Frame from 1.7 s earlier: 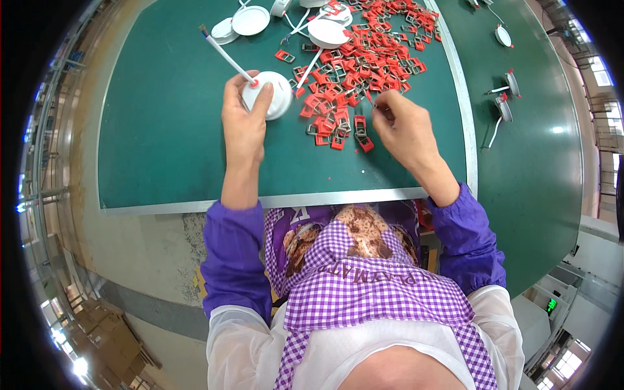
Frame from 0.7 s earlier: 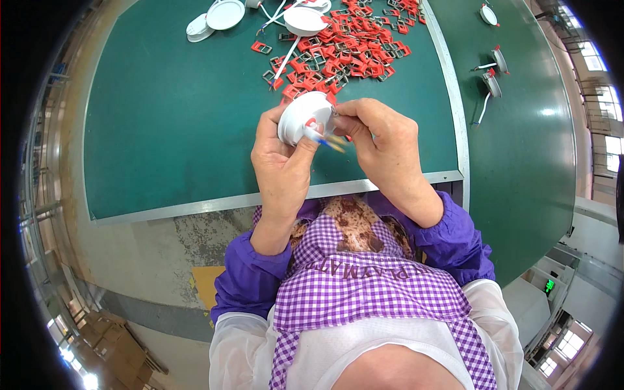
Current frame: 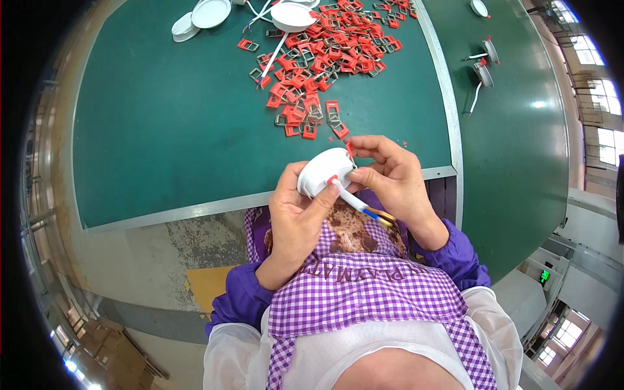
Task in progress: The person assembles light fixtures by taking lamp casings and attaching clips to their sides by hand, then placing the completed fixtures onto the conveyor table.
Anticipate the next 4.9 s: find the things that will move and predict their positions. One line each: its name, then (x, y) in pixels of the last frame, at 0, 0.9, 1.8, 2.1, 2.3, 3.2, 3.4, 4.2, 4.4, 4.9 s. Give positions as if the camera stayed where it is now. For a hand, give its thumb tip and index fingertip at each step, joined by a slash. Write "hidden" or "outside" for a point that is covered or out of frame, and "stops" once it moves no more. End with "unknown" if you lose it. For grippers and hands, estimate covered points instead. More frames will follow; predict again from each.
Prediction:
white round lamp casing with cable: (326, 173) (310, 152) (309, 142) (312, 140) (313, 141) (336, 160) (336, 158) (480, 93) (496, 81) (496, 81)
white round lamp casing with cable: (211, 12) (211, 12) (211, 12) (211, 12) (211, 12) (211, 12) (211, 12) (211, 12) (216, 9) (205, 38)
red spring clip: (350, 154) hidden (295, 163) (297, 160) (297, 160) (321, 182) (319, 180) hidden hidden hidden
red spring clip: (332, 111) (352, 122) (336, 119) (338, 116) (338, 117) (360, 140) (358, 138) (499, 95) (504, 89) hidden
red spring clip: (338, 128) (338, 128) (338, 128) (338, 128) (338, 128) (338, 128) (338, 128) (338, 128) (338, 128) (355, 116)
left hand: (337, 186)/(324, 164) (323, 153)/(311, 134) (326, 143)/(313, 125) (329, 141)/(317, 123) (329, 141)/(315, 122) (352, 164)/(341, 148) (350, 167)/(340, 149) (271, 53)/(253, 30) (235, 11)/outside (211, 49)/(203, 35)
right hand: (353, 171)/(350, 137) (357, 123)/(356, 110) (351, 139)/(347, 125) (355, 135)/(351, 120) (354, 139)/(351, 124) (372, 158)/(368, 148) (370, 154)/(371, 140) (489, 99)/(498, 83) (372, 114)/(370, 96) (350, 129)/(351, 116)

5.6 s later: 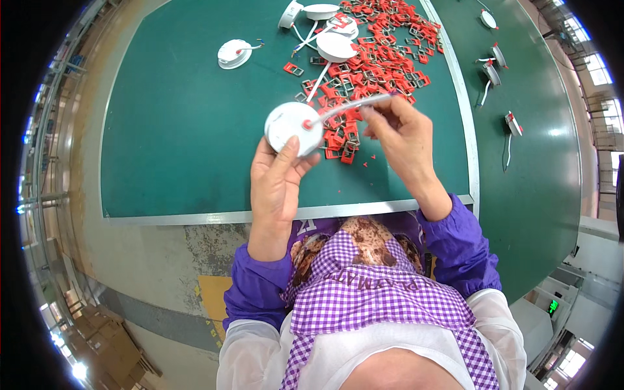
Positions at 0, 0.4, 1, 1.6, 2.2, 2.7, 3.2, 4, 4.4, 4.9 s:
white round lamp casing with cable: (293, 129) (333, 150) (342, 151) (355, 198) (340, 199) (311, 182) (327, 177) (326, 157) (328, 157) (330, 153)
red spring clip: (368, 110) (350, 119) (360, 136) (371, 177) (344, 190) (322, 180) (303, 172) (306, 176) (306, 177) (311, 174)
left hand: (288, 138)/(287, 122) (341, 154)/(333, 139) (354, 158)/(346, 143) (368, 210)/(361, 197) (359, 209)/(345, 188) (282, 166)/(294, 152) (328, 174)/(309, 155) (332, 161)/(321, 150) (339, 166)/(322, 150) (342, 162)/(324, 147)
right hand: (369, 110)/(368, 104) (368, 126)/(367, 117) (373, 152)/(370, 146) (377, 193)/(372, 166) (367, 166)/(362, 149) (355, 153)/(360, 144) (349, 159)/(352, 156) (359, 156)/(360, 148) stops

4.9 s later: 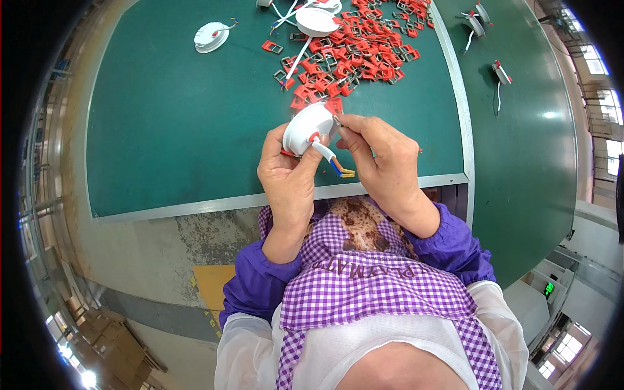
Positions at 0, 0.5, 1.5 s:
white round lamp casing with cable: (309, 129) (328, 144) (512, 93)
white round lamp casing with cable: (211, 37) (211, 37) (216, 50)
red spring clip: (287, 152) (301, 162) hidden
red spring clip: (334, 114) (354, 125) hidden
left hand: (323, 138)/(302, 123) (338, 153)/(323, 135) (224, 56)/(204, 36)
right hand: (346, 132)/(345, 121) (360, 142)/(358, 109) (326, 70)/(329, 63)

